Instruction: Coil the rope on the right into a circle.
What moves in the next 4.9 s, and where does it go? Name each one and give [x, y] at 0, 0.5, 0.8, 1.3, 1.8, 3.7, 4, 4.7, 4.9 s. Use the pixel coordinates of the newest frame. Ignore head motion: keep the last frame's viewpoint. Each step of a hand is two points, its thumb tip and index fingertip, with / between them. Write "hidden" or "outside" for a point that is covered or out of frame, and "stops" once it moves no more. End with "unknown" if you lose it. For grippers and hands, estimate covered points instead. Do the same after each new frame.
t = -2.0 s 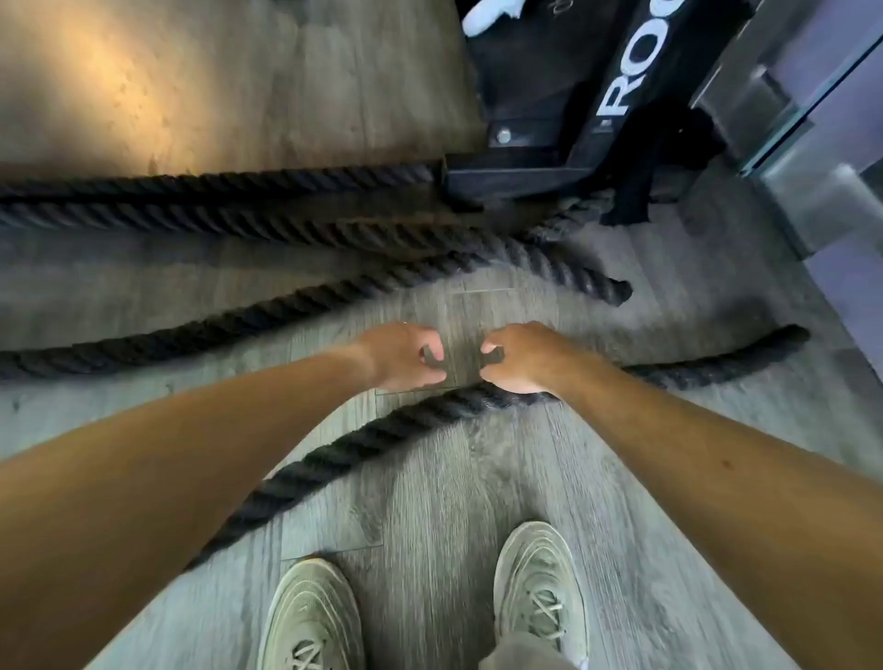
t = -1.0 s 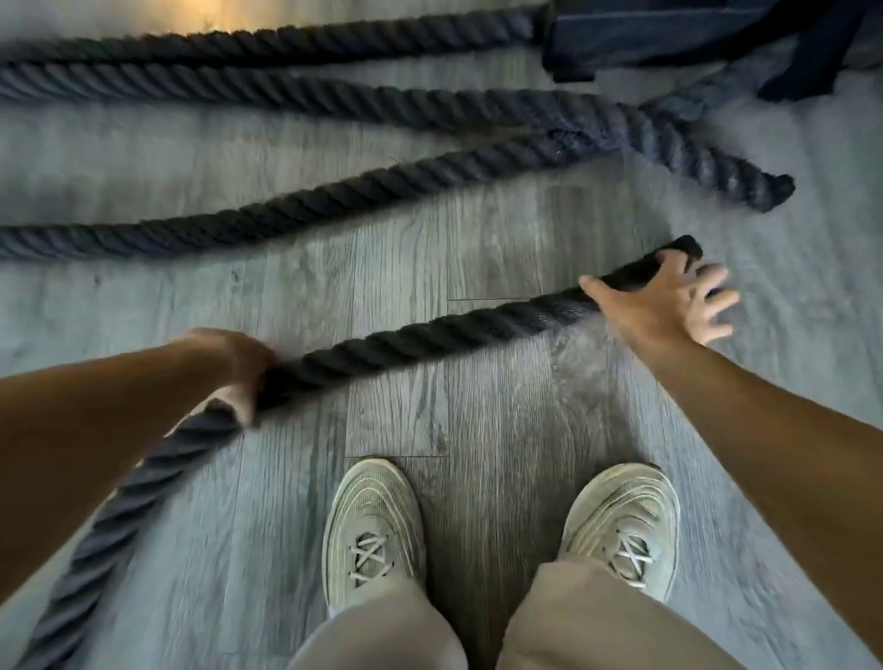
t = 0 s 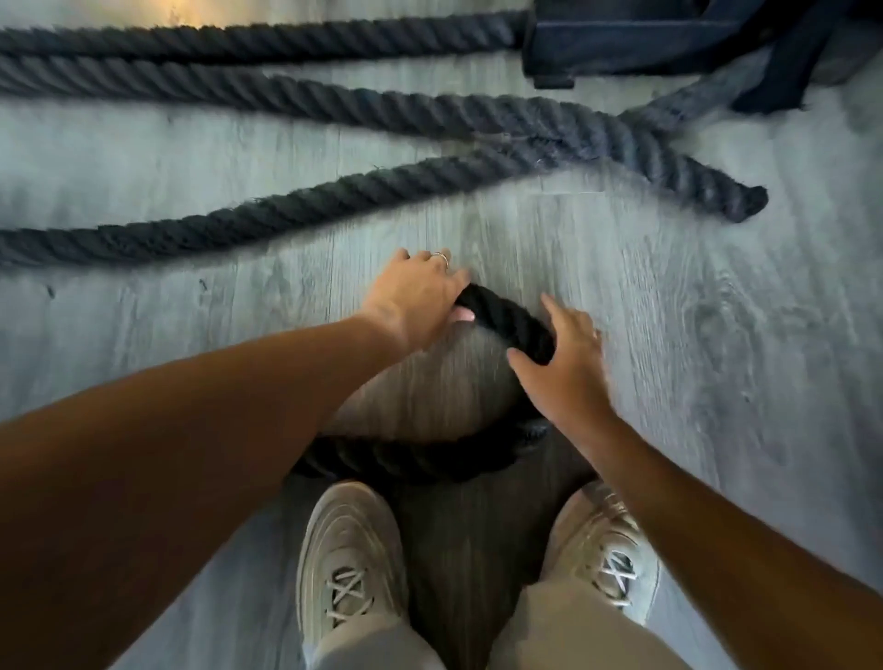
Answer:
thick black battle rope: [476, 450] [519, 406] [466, 369] [473, 383] [474, 350] [442, 413] [432, 405] [468, 408] [472, 416]
left hand: [474, 306]/[456, 271] [474, 326]/[446, 353] [480, 325]/[445, 344] [485, 289]/[448, 252] [433, 290]/[408, 273] unknown
right hand: [512, 351]/[544, 294] [517, 329]/[551, 294] [438, 402]/[496, 351] [466, 406]/[482, 389] [505, 358]/[508, 304] [464, 340]/[531, 276] [469, 365]/[523, 295] [512, 368]/[551, 290] [521, 351]/[513, 266]

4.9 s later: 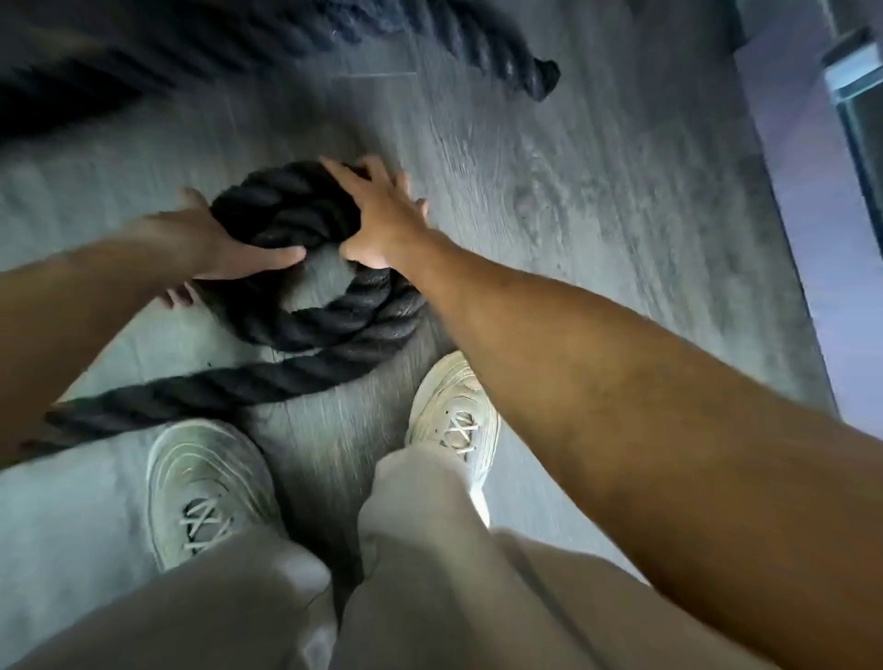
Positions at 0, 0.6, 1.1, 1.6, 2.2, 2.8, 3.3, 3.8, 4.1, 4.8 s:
thick black battle rope: [310, 326] [313, 320] [313, 316] [295, 297] [287, 286] [299, 281] [286, 295] [280, 295] [268, 296] [280, 304]
left hand: [296, 250]/[189, 199] [293, 233]/[252, 163] [283, 208]/[272, 133] [237, 239]/[155, 192] [254, 193]/[244, 114] [233, 201]/[126, 174] [214, 235]/[132, 218] [250, 189]/[222, 107] [230, 195]/[197, 117] [219, 193]/[191, 127]
right hand: [352, 252]/[326, 160] [339, 268]/[392, 186] [323, 257]/[375, 165] [320, 245]/[308, 140] [324, 263]/[387, 201] [323, 219]/[406, 175] [298, 224]/[343, 156] [285, 232]/[345, 166] [285, 264]/[329, 197] [300, 261]/[330, 206]

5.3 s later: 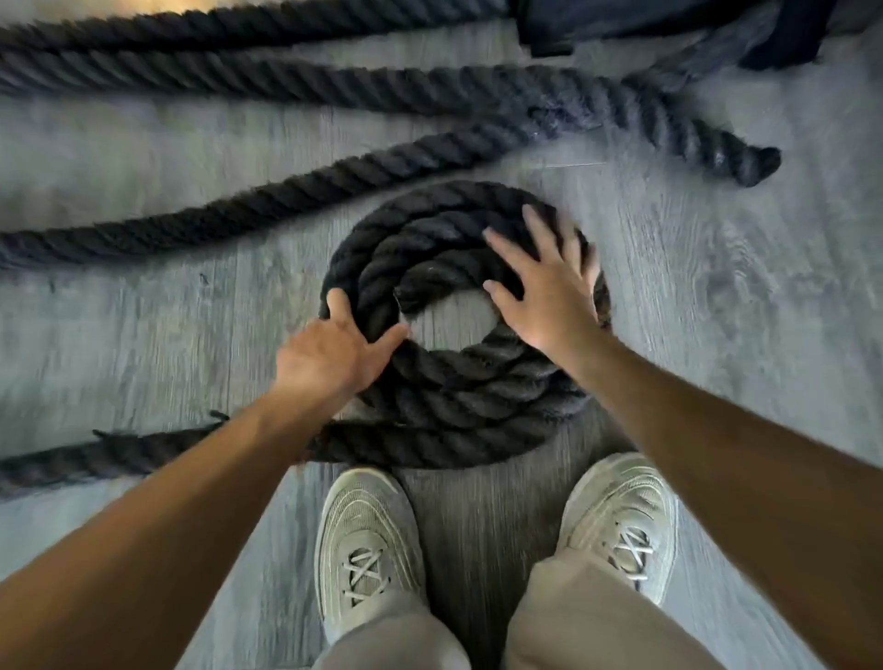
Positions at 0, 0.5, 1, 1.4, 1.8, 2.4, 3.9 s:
thick black battle rope: [458, 366] [454, 360] [453, 366] [450, 363] [440, 325] [444, 312] [429, 324]
left hand: [409, 329]/[328, 308] [410, 270]/[363, 223] [394, 281]/[318, 259] [397, 259]/[362, 227] [365, 312]/[322, 307] [363, 277]/[313, 251] [365, 293]/[302, 286]
right hand: [488, 286]/[493, 229] [493, 317]/[525, 267] [477, 324]/[503, 277] [479, 345]/[486, 328] [497, 283]/[486, 257] [488, 338]/[489, 287] [453, 415]/[445, 320]

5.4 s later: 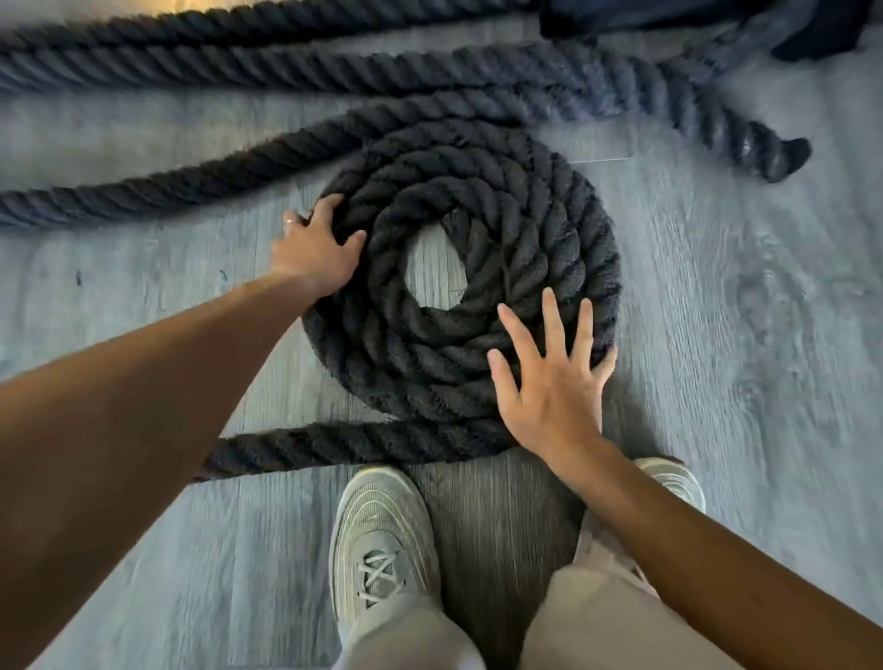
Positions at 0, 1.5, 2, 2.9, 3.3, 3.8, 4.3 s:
thick black battle rope: [455, 325] [462, 328] [459, 326] [454, 319] [454, 317] [462, 284] [466, 275]
left hand: [361, 229]/[333, 197] [345, 256]/[314, 227] [366, 323]/[326, 312] [344, 333]/[305, 312] [312, 251]/[292, 241] [349, 334]/[326, 336] [321, 287]/[313, 294]
right hand: [498, 353]/[508, 309] [532, 347]/[569, 304] [591, 246]/[589, 209] [600, 252]/[618, 216] [577, 353]/[632, 336] [620, 271]/[645, 266] [619, 299]/[655, 285]

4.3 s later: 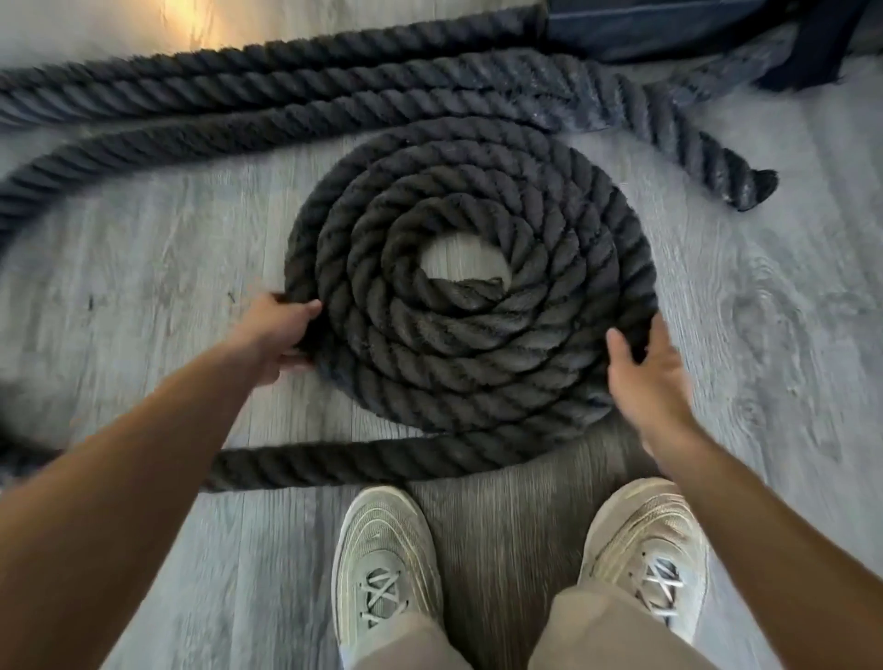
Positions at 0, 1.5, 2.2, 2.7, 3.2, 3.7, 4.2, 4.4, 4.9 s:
thick black battle rope: [466, 297] [468, 304] [465, 305] [476, 307] [481, 307] [476, 318] stops
left hand: [325, 310]/[317, 316] [305, 288]/[282, 278] [310, 279]/[282, 271] [376, 362]/[346, 349] [338, 298]/[306, 257] [361, 346]/[287, 306] [334, 309]/[281, 272] [356, 344]/[287, 301] [316, 287]/[296, 244]
right hand: [616, 320]/[651, 306] [599, 355]/[652, 326] [599, 366]/[651, 345] [651, 252]/[675, 250] [627, 360]/[670, 339] [648, 292]/[672, 285] [645, 309]/[658, 307] [660, 262]/[674, 273] [640, 355]/[659, 359]

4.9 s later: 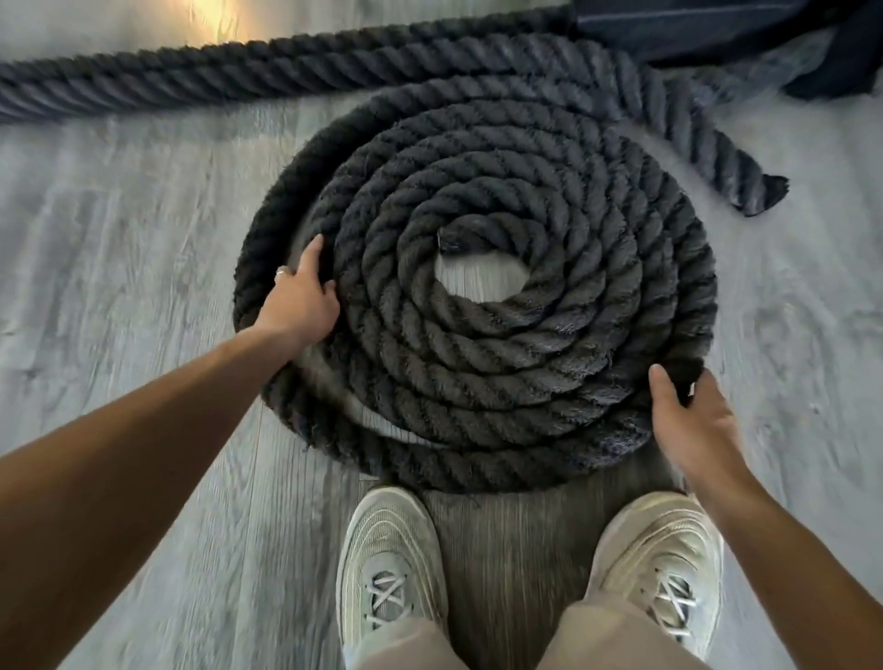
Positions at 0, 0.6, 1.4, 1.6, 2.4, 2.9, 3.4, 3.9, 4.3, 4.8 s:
thick black battle rope: [490, 315] [517, 308] [578, 321] [585, 319] [645, 337] [692, 335] [713, 340] [785, 332] [822, 339] [862, 319]
left hand: [332, 284]/[314, 239] [355, 281]/[323, 259] [396, 287]/[357, 262] [402, 281]/[365, 239] [449, 261]/[420, 203] [521, 329]/[486, 250] [521, 266]/[517, 221] [605, 333]/[593, 295] [616, 282]/[615, 241] [673, 308]/[666, 271]
right hand: [659, 365]/[677, 370] [697, 346]/[721, 350] [771, 381]/[824, 376] [786, 364]/[840, 359] [728, 389]/[806, 381] [848, 357]/outside [753, 409]/[818, 391] outside [764, 414]/[822, 384] [842, 422]/[876, 386]

